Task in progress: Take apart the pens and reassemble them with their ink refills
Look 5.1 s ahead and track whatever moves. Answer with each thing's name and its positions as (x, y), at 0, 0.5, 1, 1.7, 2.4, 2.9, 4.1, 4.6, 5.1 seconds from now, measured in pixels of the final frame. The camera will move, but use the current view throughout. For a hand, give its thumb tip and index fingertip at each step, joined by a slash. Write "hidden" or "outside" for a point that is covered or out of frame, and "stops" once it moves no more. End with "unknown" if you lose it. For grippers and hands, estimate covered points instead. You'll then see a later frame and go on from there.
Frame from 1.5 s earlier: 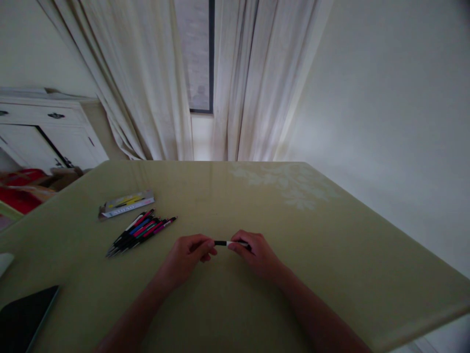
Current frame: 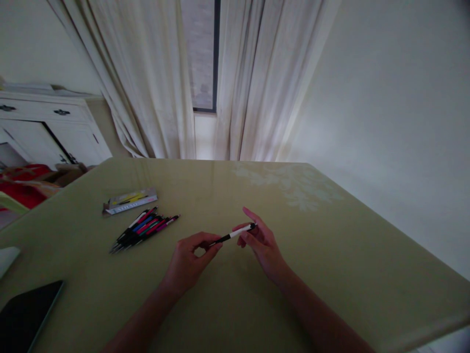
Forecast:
white and black pen: (232, 234) (294, 216) (309, 221) (310, 229) stops
purple pen barrel: (169, 222) (169, 222) (168, 222) (234, 244) (241, 239) (241, 238) (241, 238) (251, 225) (266, 225)
left hand: (221, 245)/(221, 240) (173, 225)/(171, 219) (158, 227)/(158, 226) (219, 245)/(222, 247) (216, 243)/(216, 246) (217, 244)/(214, 250) (208, 243)/(220, 238) (206, 239)/(215, 237) (209, 240)/(215, 236)
right hand: (243, 231)/(243, 210) (283, 207)/(281, 207) (306, 219)/(304, 213) (229, 243)/(225, 243) (233, 241)/(231, 243) (232, 241)/(231, 240) (238, 242)/(233, 239) (248, 228)/(246, 225) (264, 227)/(264, 226)

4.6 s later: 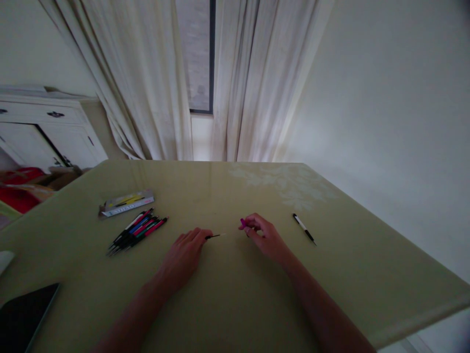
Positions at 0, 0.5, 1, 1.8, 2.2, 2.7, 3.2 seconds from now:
purple pen barrel: (246, 225) (261, 225) (263, 229) stops
black pen grip section: (208, 237) (208, 237) (215, 246) (203, 244) (200, 243) (200, 244) (210, 246)
thin ink refill: (216, 235) (216, 233) (223, 244) (225, 239) (235, 231) (227, 237) (226, 237)
left hand: (203, 240)/(211, 238) (205, 241)/(212, 237) (213, 249)/(222, 245) (212, 242)/(213, 243) (208, 241)/(205, 246) (210, 241)/(205, 247) (220, 250)/(220, 239)
right hand: (244, 228)/(242, 226) (260, 228)/(260, 227) (228, 243)/(229, 244) (236, 238)/(235, 239) (246, 232)/(246, 235) (230, 245)/(236, 248) (231, 241)/(232, 244)

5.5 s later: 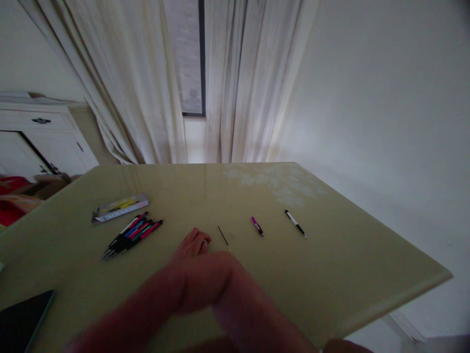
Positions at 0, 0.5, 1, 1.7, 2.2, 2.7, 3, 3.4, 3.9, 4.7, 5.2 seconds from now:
black pen grip section: hidden (204, 239) (213, 237) (244, 225) (244, 227) (242, 228) (247, 230) hidden hidden hidden (242, 227)
thin ink refill: (223, 235) (223, 235) (223, 235) (223, 235) (223, 235) (223, 235) (223, 235) (223, 235) (223, 235) (214, 236) (206, 237)

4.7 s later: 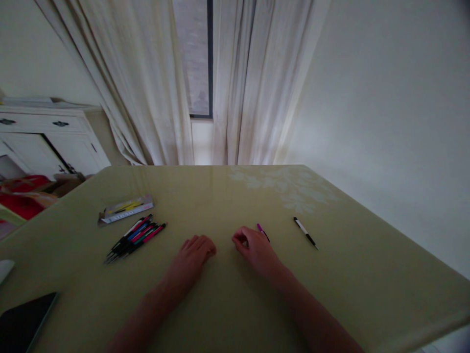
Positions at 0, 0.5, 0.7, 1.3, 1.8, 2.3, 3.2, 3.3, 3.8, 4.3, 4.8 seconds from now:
purple pen barrel: (262, 231) (262, 231) (262, 231) (262, 231) (262, 231) (262, 231) (262, 231) (262, 231) (262, 231) (258, 232) (237, 241)
black pen grip section: hidden (247, 235) (247, 235) (247, 235) (247, 235) (230, 258) (216, 254) (214, 254) (211, 255) (208, 255) (206, 254)
thin ink refill: (217, 243) (209, 244) (206, 240) (212, 246) (249, 215) (231, 227) (234, 238) (232, 241) (223, 253) (220, 247) (218, 247)
left hand: (211, 247)/(213, 254) (198, 234)/(195, 232) (195, 233)/(191, 230) (210, 242)/(205, 242) (214, 246)/(216, 238) (222, 262)/(231, 259) (223, 256)/(226, 251) (223, 255)/(225, 252) (223, 255)/(222, 254) (219, 251)/(217, 250) (217, 251)/(217, 252)
right hand: (235, 240)/(235, 242) (221, 250)/(219, 251) (222, 250)/(220, 251) (219, 253)/(216, 252) (249, 226)/(248, 226) (230, 238)/(231, 238) (223, 251)/(226, 248) (222, 254)/(225, 251) (226, 247)/(223, 242) (254, 233)/(256, 235) (234, 244)/(235, 243)

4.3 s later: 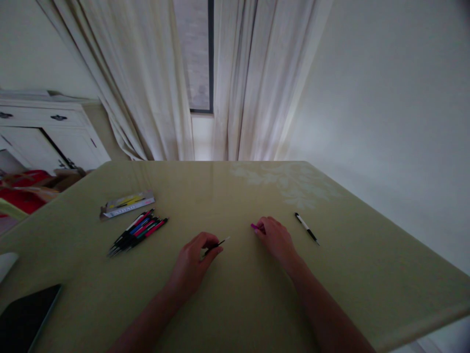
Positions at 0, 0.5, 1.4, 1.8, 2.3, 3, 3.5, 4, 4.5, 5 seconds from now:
purple pen barrel: (258, 227) (239, 236) (239, 238) (234, 244) (234, 243) (235, 243) (236, 242) (235, 247) (236, 245) (236, 241)
left hand: (220, 245)/(218, 245) (219, 246)/(219, 247) (217, 244)/(218, 245) (222, 250)/(222, 248) (221, 248)/(220, 246) (219, 245)/(220, 243) (220, 249)/(222, 245) (221, 252)/(225, 248) (222, 251)/(224, 248) (213, 239)/(214, 235)
right hand: (255, 228)/(257, 230) (236, 239)/(236, 238) (234, 241)/(234, 240) (227, 249)/(227, 248) (227, 248)/(227, 246) (226, 248)/(227, 245) (227, 243)/(226, 248) (228, 242)/(230, 254) (226, 245)/(226, 252) (229, 236)/(228, 245)

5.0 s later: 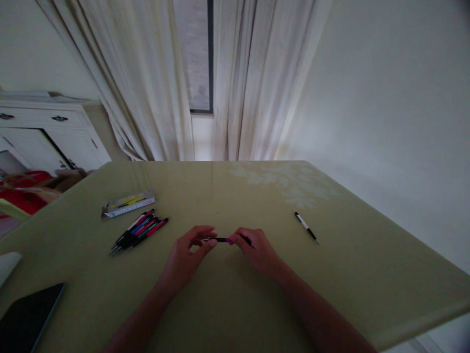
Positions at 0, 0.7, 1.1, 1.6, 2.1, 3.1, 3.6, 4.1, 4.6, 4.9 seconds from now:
purple pen barrel: (236, 240) (237, 239) (237, 238) (237, 240) (237, 231) (241, 227) (308, 206) (307, 222) stops
red and black pen: (148, 233) (148, 233) (148, 233) (148, 233) (148, 233) (148, 233) (148, 233) (166, 226) (219, 247) (224, 241)
left hand: (214, 239)/(214, 234) (213, 239)/(211, 236) (214, 239)/(212, 235) (213, 238)/(216, 241) (215, 242)/(216, 239) (220, 245)/(221, 242) (159, 230)/(158, 226) (172, 224)/(175, 225) (220, 249)/(221, 249) (213, 243)/(217, 244)
right hand: (229, 236)/(229, 245) (230, 234)/(230, 243) (230, 234)/(230, 244) (230, 236)/(229, 245) (238, 224)/(232, 224) (234, 231)/(232, 231) (304, 203)/(303, 207) (308, 213)/(307, 216) (225, 246)/(224, 250) (230, 242)/(230, 246)

